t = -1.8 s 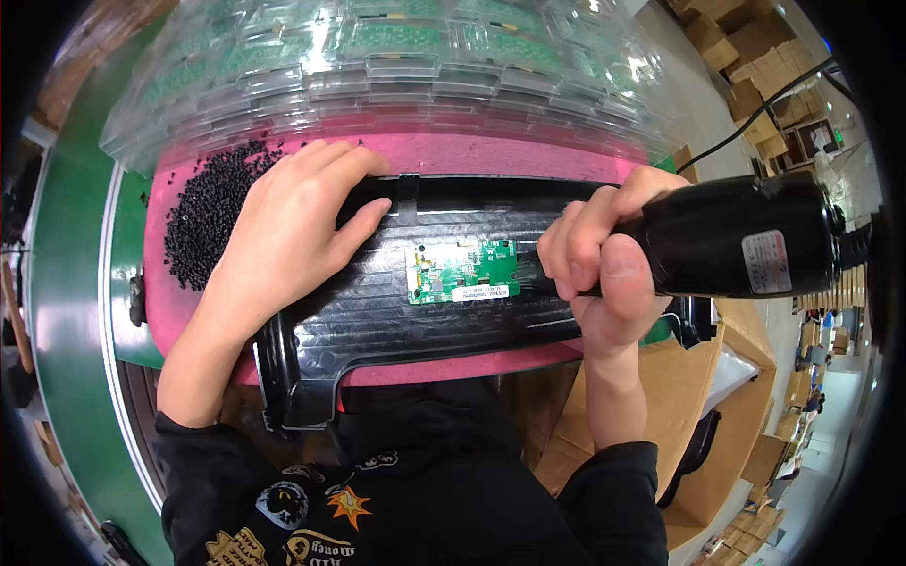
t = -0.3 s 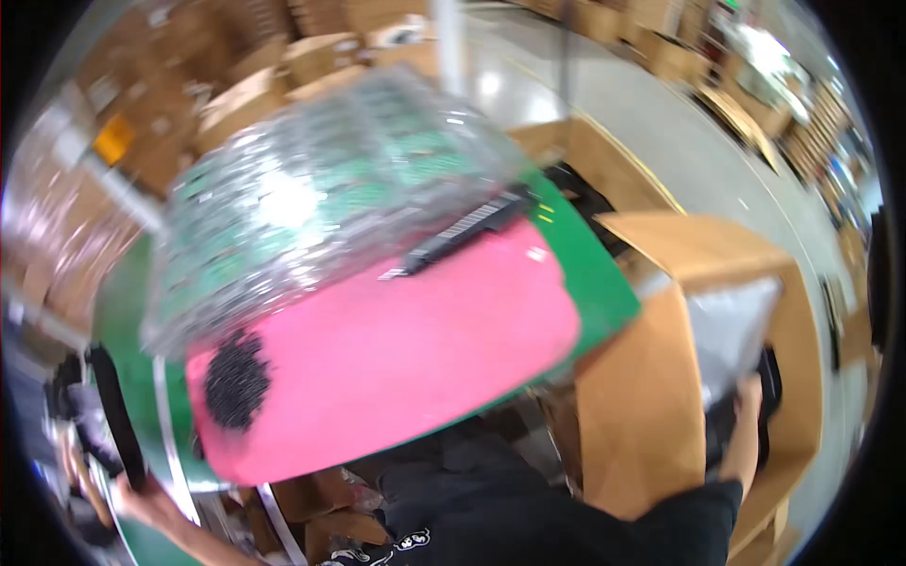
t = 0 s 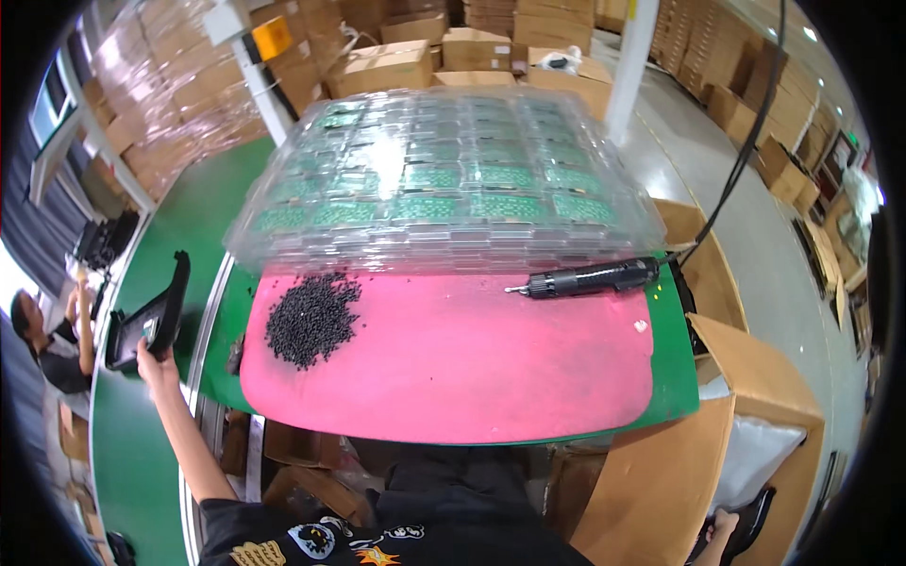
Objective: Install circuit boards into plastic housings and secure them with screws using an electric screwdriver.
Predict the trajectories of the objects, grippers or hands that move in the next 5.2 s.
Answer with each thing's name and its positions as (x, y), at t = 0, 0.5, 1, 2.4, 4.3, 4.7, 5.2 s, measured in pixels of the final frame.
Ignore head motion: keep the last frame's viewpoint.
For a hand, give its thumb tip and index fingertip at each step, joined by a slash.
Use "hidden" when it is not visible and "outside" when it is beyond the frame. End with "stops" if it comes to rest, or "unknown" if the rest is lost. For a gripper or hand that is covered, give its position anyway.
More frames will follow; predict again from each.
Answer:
black electric screwdriver: (590, 279) (590, 279) (590, 279) (590, 279) (590, 279) (590, 279) (592, 252)
black plastic housing: (736, 528) (820, 428) (485, 378) stops
green circuit board: hidden hidden hidden (339, 206) (470, 372) stops
left hand: (140, 336)/(145, 334) (237, 252)/(233, 220) (424, 334)/(425, 311) (349, 254)/(314, 204) (420, 395)/(435, 348) (349, 297)/(344, 279) (345, 282)/(346, 275)
right hand: (722, 510)/(720, 518) (812, 414)/(830, 391) (569, 428)/(578, 409) (403, 219)/(368, 187) (515, 396)/(512, 350) (652, 279)/(661, 253) (647, 223)/(666, 203)

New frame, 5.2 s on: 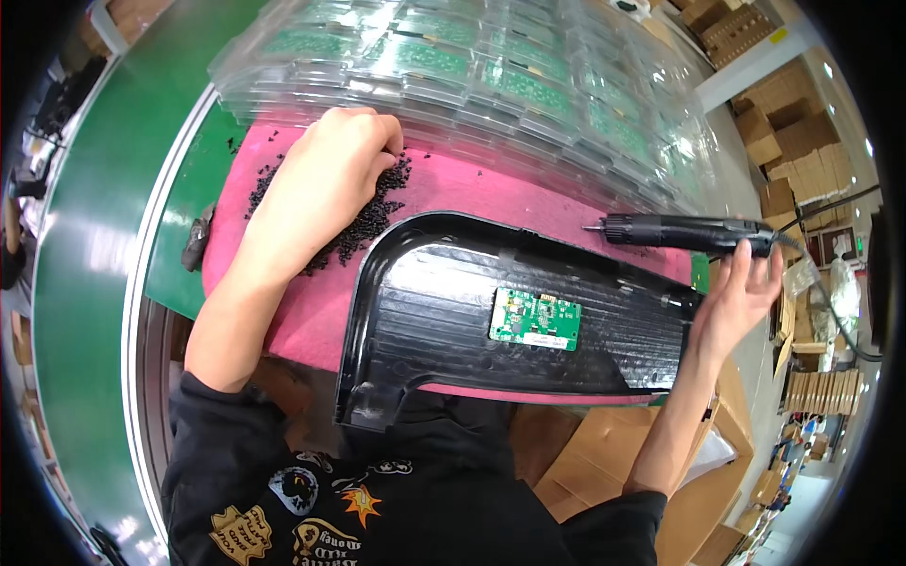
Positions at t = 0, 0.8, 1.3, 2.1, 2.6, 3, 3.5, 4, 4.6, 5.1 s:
black electric screwdriver: (687, 233) (704, 327) (710, 392) (734, 398) (758, 374) (743, 316) (734, 303) (727, 296) (703, 372) (703, 321)
left hand: (384, 156)/(388, 145) (512, 309)/(525, 292) (516, 322)/(547, 279) (503, 358)/(522, 318) (481, 309)/(499, 306) (495, 311)/(499, 302) (485, 323)/(488, 313) (482, 327)/(477, 319) (488, 333)/(497, 322) (490, 305)/(492, 289)
right hand: (744, 239)/(758, 228) (797, 348)/(774, 262) (793, 465)/(792, 361) (786, 477)/(788, 358) (789, 453)/(776, 325) (782, 330)/(724, 243) (759, 315)/(701, 233) (738, 309)/(693, 227) (783, 482)/(788, 361) (770, 388)/(697, 237)

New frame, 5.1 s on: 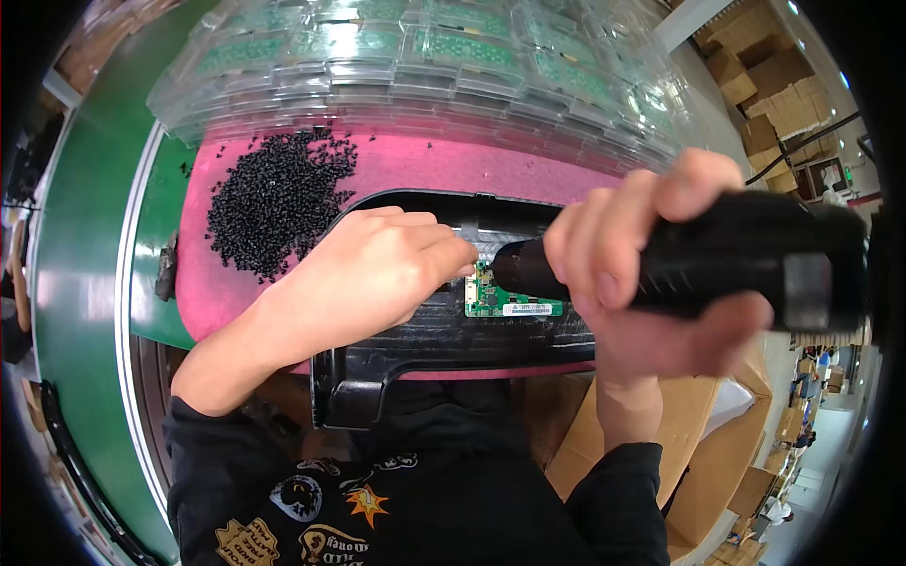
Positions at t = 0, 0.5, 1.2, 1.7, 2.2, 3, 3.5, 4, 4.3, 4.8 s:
black electric screwdriver: (687, 265) (659, 200) (695, 300) (714, 332) (699, 336) (693, 335) (671, 294) (659, 286) (671, 311) (669, 315)
left hand: (459, 281)/(457, 263) (453, 261)/(438, 257) (465, 300)/(462, 280) (476, 307)/(482, 274) (467, 312)/(462, 277) (459, 297)/(459, 279) (454, 296)/(463, 277) (451, 298)/(462, 269) (458, 322)/(472, 284) (467, 330)/(476, 287)
right hand: (786, 342)/(666, 165) (653, 229)/(563, 137) (821, 387)/(757, 239) (813, 428)/(778, 279) (802, 447)/(768, 294) (768, 472)/(750, 283) (740, 331)/(624, 218) (622, 362)/(563, 221) (774, 355)/(677, 226) (797, 351)/(737, 247)

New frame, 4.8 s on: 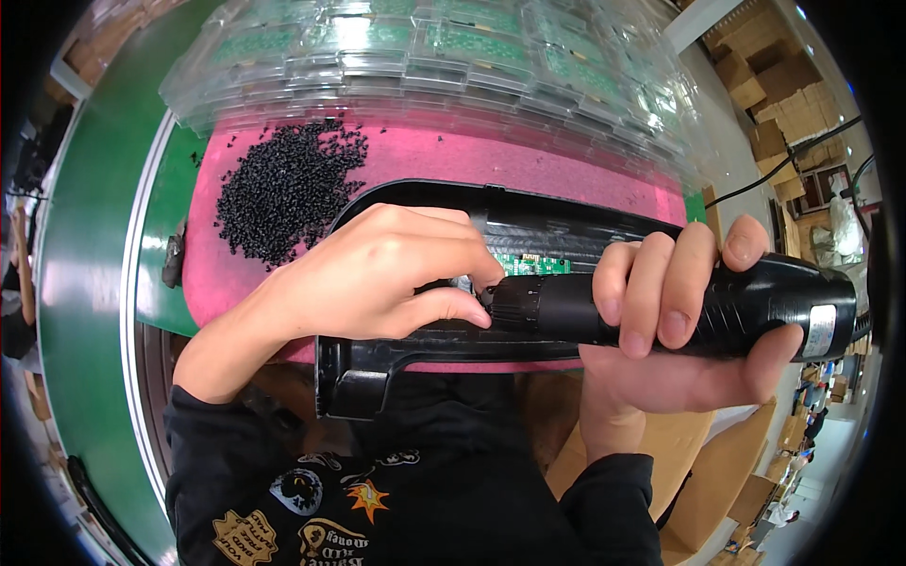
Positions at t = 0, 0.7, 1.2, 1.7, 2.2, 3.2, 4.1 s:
black electric screwdriver: (679, 307) (704, 351) (719, 326) (723, 299) (726, 304) (670, 197) (670, 197)
black plastic housing: (512, 283) (512, 283) (512, 283) (512, 283) (517, 286) (530, 304) (91, 253)
green circuit board: (527, 273) (527, 273) (527, 273) (527, 273) (527, 273) (537, 319) (82, 264)
left hand: (475, 321)/(485, 278) (482, 300)/(478, 280) (479, 341)/(498, 213) (400, 183)/(398, 162) (423, 202)/(437, 172) (408, 261)/(411, 242) (74, 323)/(73, 306)
right hand: (807, 344)/(747, 238) (808, 445)/(800, 308) (808, 384)/(769, 267) (778, 301)/(719, 234) (757, 306)/(697, 229) (813, 363)/(791, 367) (712, 282)/(677, 322)

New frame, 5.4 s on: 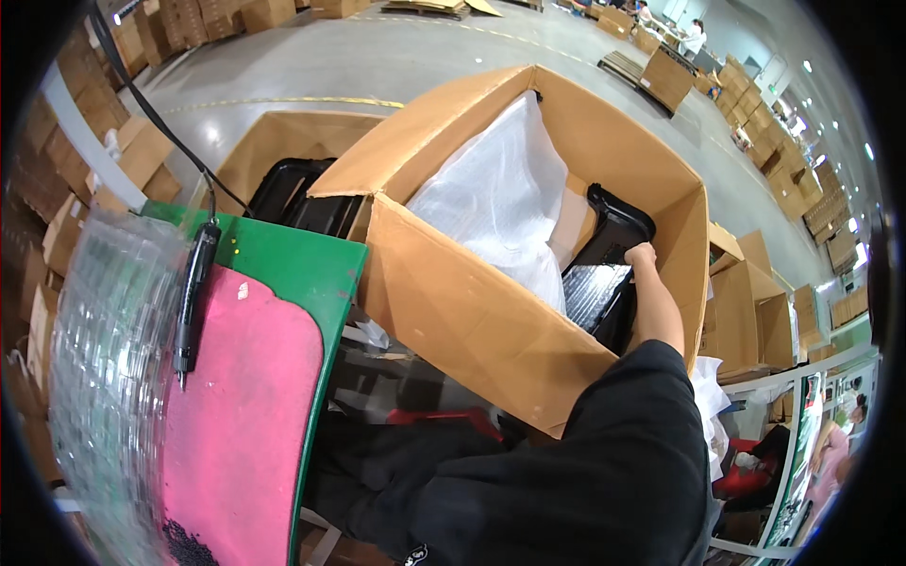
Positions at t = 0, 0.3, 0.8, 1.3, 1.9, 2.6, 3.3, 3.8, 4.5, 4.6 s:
black plastic housing: (602, 276) (605, 165) (305, 385) (244, 461) (243, 469) (241, 458) stops
green circuit board: hidden hidden hidden hidden hidden (135, 523) (183, 467) (232, 469) stops
left hand: outside outside (188, 519)/(179, 506) (203, 507)/(195, 502) (206, 509)/(185, 500) (156, 514)/(102, 502) (209, 504)/(157, 461) (253, 511)/(212, 476) stops
right hand: (630, 260)/(650, 253) (644, 133)/(646, 113) (232, 394)/(221, 359) (82, 458)/(69, 448) (64, 442)/(53, 424) (143, 484)/(120, 494) (216, 446)/(164, 412) (262, 440)/(216, 425) (272, 425)/(223, 415) (273, 424)/(223, 414)

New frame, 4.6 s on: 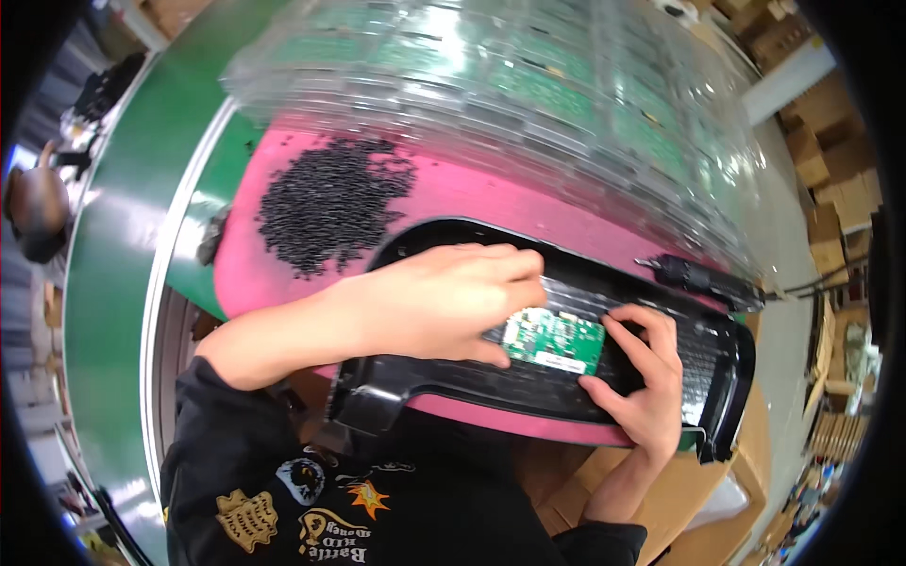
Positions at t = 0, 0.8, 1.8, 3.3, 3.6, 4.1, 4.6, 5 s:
black electric screwdriver: (706, 282) (711, 278) (716, 272) (736, 336) (771, 378) (749, 341) (751, 312) (727, 436)
left hand: (491, 353)/(538, 299) (384, 170)/(396, 160) (529, 288)/(545, 271) (510, 319)/(533, 308) (528, 298)/(524, 286) (514, 324)/(516, 312) (478, 320)/(499, 319) (521, 339)/(530, 324)
right hand: (593, 384)/(610, 323) (759, 284)/(759, 274) (786, 238)/(770, 227) (796, 307)/(783, 284) (810, 375)/(805, 307) (760, 320)/(758, 280) (706, 286)/(732, 242) (802, 504)/(833, 384)

